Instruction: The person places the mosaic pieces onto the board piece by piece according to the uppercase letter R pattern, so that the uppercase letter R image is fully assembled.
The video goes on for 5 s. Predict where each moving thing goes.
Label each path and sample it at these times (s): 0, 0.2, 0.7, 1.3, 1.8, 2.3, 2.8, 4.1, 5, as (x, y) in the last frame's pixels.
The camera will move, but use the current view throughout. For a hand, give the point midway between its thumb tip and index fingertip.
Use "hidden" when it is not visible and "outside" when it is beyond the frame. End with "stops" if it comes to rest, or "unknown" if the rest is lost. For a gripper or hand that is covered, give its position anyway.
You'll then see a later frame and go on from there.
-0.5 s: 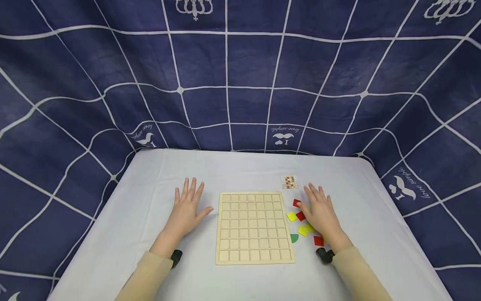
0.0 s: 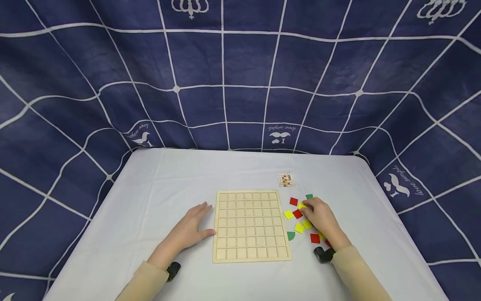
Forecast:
yellow square tile: (301, 206) (301, 206) (302, 205) (264, 202) (242, 203) stops
red square tile: (294, 201) (294, 201) (294, 201) (294, 201) (294, 201) (294, 201) (294, 201) (294, 201) (269, 199)
left hand: (209, 221) (212, 229) (214, 234) unknown
right hand: (300, 209) (300, 210) (301, 210) (264, 203) (240, 203) (238, 204) (240, 203) (292, 205) (268, 198)

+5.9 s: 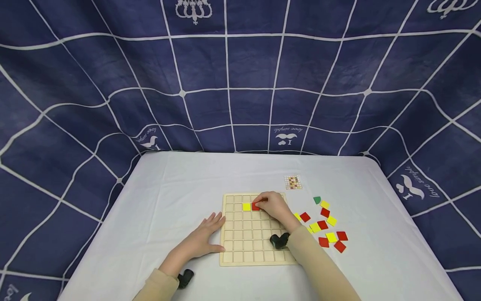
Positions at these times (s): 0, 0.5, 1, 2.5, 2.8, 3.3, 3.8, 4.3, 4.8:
yellow square tile: (325, 205) (325, 205) (325, 205) (324, 203) (324, 203) (302, 198) (272, 205) (265, 206) (264, 207)
right hand: (252, 206) (252, 207) (276, 197) (326, 208) (325, 208) (302, 201) (272, 206) (261, 206) (261, 207)

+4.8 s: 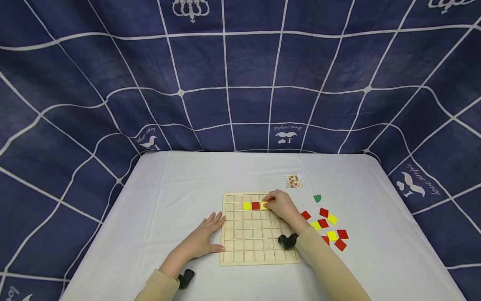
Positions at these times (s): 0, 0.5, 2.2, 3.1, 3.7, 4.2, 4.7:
green quarter-circle tile: (317, 198) (317, 198) (317, 197) (305, 196) (275, 201) (272, 205) (271, 205)
right hand: (261, 206) (264, 203) (315, 201) (305, 200) (273, 202) (270, 205) (269, 206)

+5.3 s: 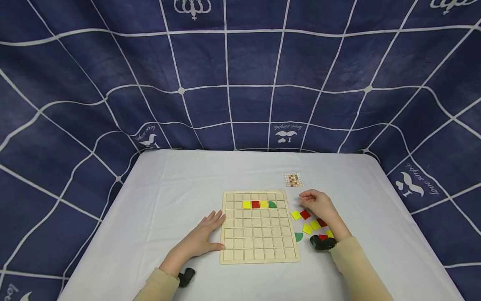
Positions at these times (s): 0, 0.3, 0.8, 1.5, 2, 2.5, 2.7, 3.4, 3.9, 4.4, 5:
red square tile: (305, 214) (305, 215) (306, 212) (294, 208) (276, 213) stops
right hand: (298, 202) (303, 213) (304, 217) (294, 211) (274, 212) (270, 213) (271, 214) (291, 222) (296, 237) (296, 241) (300, 241)

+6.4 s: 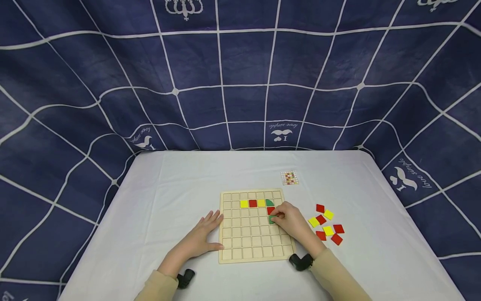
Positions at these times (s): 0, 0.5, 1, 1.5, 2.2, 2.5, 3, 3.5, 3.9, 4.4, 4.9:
yellow square tile: (293, 213) (293, 213) (293, 213) (293, 213) (293, 212) (293, 211) (291, 206) (266, 215) (264, 220) stops
right hand: (269, 222) (271, 220) (293, 208) (293, 213) (290, 215) (291, 215) (290, 210) (266, 217) (261, 222) (260, 222) (283, 208)

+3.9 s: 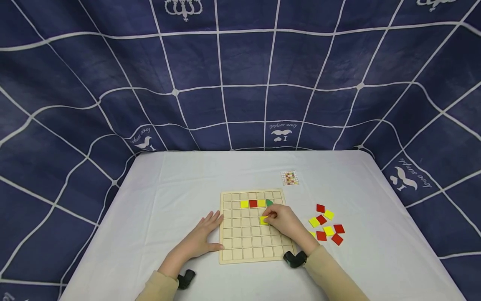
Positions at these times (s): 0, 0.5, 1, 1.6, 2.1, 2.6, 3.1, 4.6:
red square tile: (321, 208) (321, 208) (321, 208) (321, 208) (321, 207) (322, 207) (309, 208) (255, 221)
right hand: (261, 222) (261, 222) (284, 208) (320, 205) (319, 211) (320, 211) (307, 207) (250, 221)

